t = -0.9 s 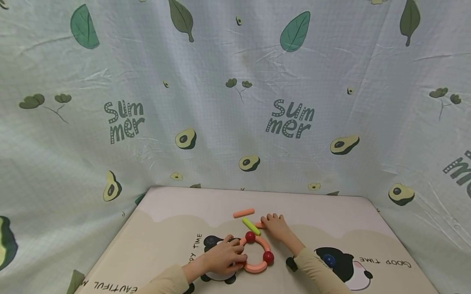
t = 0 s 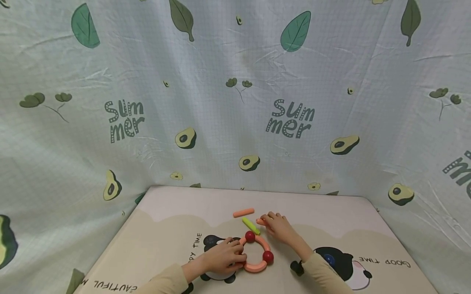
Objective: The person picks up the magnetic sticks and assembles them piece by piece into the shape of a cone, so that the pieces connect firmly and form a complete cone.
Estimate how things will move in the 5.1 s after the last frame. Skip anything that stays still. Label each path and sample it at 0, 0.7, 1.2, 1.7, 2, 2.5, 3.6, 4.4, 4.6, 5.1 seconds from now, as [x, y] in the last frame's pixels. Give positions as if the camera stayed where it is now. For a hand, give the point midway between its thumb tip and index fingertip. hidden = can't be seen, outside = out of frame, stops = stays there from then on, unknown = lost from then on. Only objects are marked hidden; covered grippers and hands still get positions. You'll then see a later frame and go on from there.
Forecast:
orange magnetic stick: [263, 222] [263, 222] [260, 221] [254, 220] [252, 222] [251, 224] [250, 225] [244, 226] stops
right hand: [260, 224] [257, 222] [255, 218] [250, 217] [247, 219] [246, 220] [248, 222] [251, 222] [249, 222] [245, 225]

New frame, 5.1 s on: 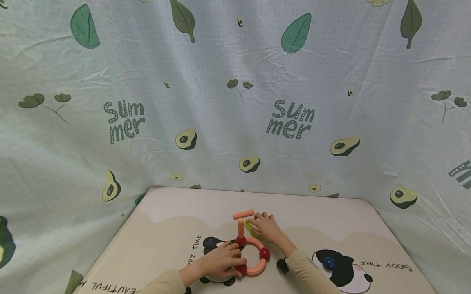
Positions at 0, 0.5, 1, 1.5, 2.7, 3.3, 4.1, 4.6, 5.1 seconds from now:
orange magnetic ring with red balls: [250, 256] [251, 256] [251, 255] [251, 255] [253, 254] [254, 253] [256, 250] [258, 248] [260, 244]
orange magnetic stick: [241, 229] [241, 229] [241, 229] [241, 229] [241, 228] [241, 228] [243, 227] [244, 225] [247, 221]
lime green magnetic stick: [249, 227] [251, 224] [253, 226] [255, 226] [257, 224] [259, 223] [266, 221] [269, 221] [272, 219]
left hand: [241, 270] [243, 270] [244, 270] [242, 268] [245, 267] [247, 267] [254, 263] [256, 260] [258, 255]
right hand: [245, 226] [248, 227] [252, 224] [254, 224] [256, 223] [257, 224] [260, 221] [264, 219] [267, 216]

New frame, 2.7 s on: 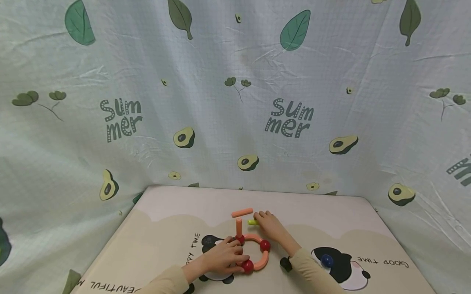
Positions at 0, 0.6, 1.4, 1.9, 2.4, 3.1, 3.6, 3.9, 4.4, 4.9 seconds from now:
orange magnetic ring with red balls: [251, 253] [252, 252] [254, 249] [256, 247] [258, 243] [261, 239] stops
orange magnetic stick: [239, 227] [239, 227] [241, 226] [242, 223] [245, 220] [249, 216] stops
lime green magnetic stick: [255, 223] [257, 222] [264, 221] [267, 220] [270, 219] [273, 219] stops
left hand: [243, 265] [245, 265] [252, 262] [254, 259] [256, 254] [256, 249] [257, 249] [256, 249] [247, 243] [239, 234]
right hand: [254, 222] [256, 223] [258, 220] [262, 218] [265, 215] [269, 216] stops

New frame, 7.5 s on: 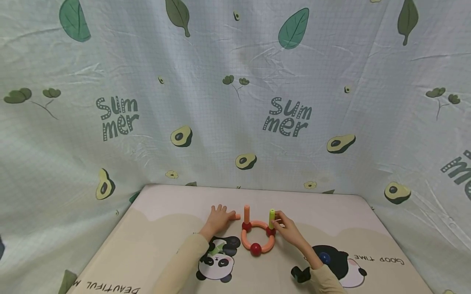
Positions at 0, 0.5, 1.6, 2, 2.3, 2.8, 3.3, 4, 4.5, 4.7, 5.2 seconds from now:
orange magnetic stick: [233, 216] [234, 219] [234, 221] [234, 221] [231, 217] [235, 219] [239, 221] [250, 228] [256, 231] stops
left hand: [229, 217] [229, 218] [233, 222] [233, 223] [232, 221] [230, 221] [237, 224] [250, 226] [256, 226] stops

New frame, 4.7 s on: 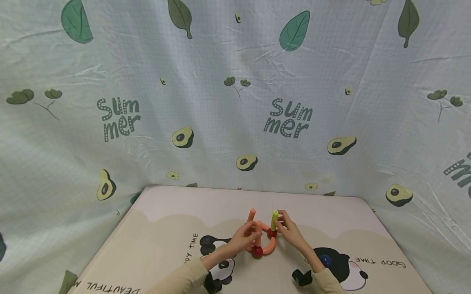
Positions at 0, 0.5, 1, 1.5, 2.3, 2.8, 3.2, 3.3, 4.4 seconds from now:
right hand: [271, 217] [271, 218] [271, 217] [270, 219] [278, 223] [289, 229] [301, 240] [303, 243] [316, 261]

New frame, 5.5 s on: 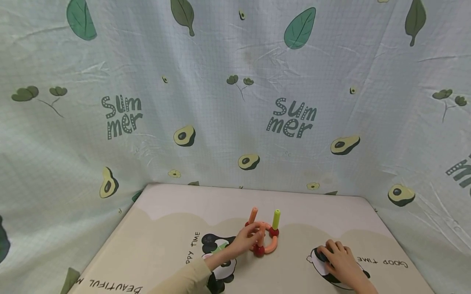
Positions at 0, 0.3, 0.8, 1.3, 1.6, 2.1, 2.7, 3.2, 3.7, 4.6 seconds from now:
dark blue magnetic ball: [324, 255] [320, 252] [310, 242] [293, 231] [284, 225] [275, 217] [266, 212] [264, 216] stops
right hand: [318, 258] [313, 254] [303, 242] [286, 231] [278, 225] [268, 218] [262, 213] [259, 216] [259, 219] [263, 216]

